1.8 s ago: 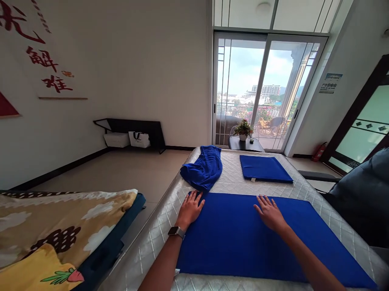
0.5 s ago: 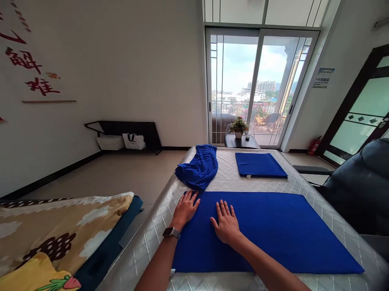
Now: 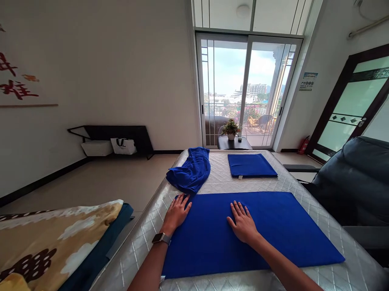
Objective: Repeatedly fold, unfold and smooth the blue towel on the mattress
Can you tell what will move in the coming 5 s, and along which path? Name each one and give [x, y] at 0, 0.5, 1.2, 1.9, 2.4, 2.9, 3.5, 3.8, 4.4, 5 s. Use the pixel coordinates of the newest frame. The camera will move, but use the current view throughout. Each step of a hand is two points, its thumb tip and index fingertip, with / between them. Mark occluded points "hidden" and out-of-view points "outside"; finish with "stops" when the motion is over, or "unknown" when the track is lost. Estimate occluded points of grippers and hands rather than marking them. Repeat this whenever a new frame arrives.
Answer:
right hand: [228, 216]/[231, 204] [261, 212]/[263, 201] [292, 211]/[294, 201] [227, 207]/[227, 197] [273, 201]/[273, 192] [283, 201]/[283, 192] [237, 208]/[240, 196] [181, 237]/[188, 216] [195, 233]/[202, 216] [236, 227]/[242, 213]

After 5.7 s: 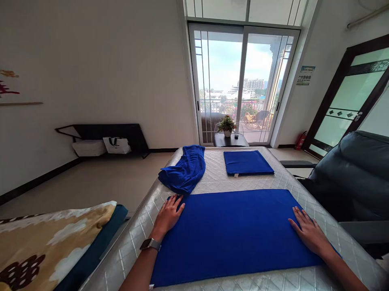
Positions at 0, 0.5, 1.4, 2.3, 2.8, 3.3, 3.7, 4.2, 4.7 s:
right hand: [290, 222]/[292, 209] [295, 222]/[298, 209] [170, 258]/[180, 229] [252, 235]/[257, 219] [298, 238]/[297, 224] [304, 238]/[305, 222] [259, 222]/[261, 208] [219, 213]/[221, 201] [261, 201]/[262, 191]

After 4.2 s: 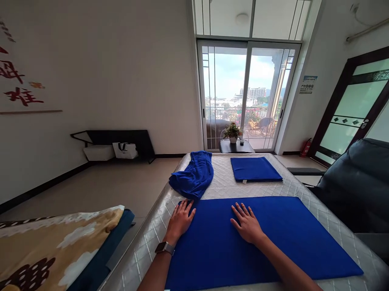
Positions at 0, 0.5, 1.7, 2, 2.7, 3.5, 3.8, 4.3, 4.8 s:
right hand: [231, 218]/[232, 206] [272, 207]/[272, 197] [273, 201]/[272, 193] [226, 210]/[225, 201] [270, 206]/[268, 198] [288, 204]/[290, 196] [289, 203]/[291, 196] [217, 209]/[221, 198] unknown

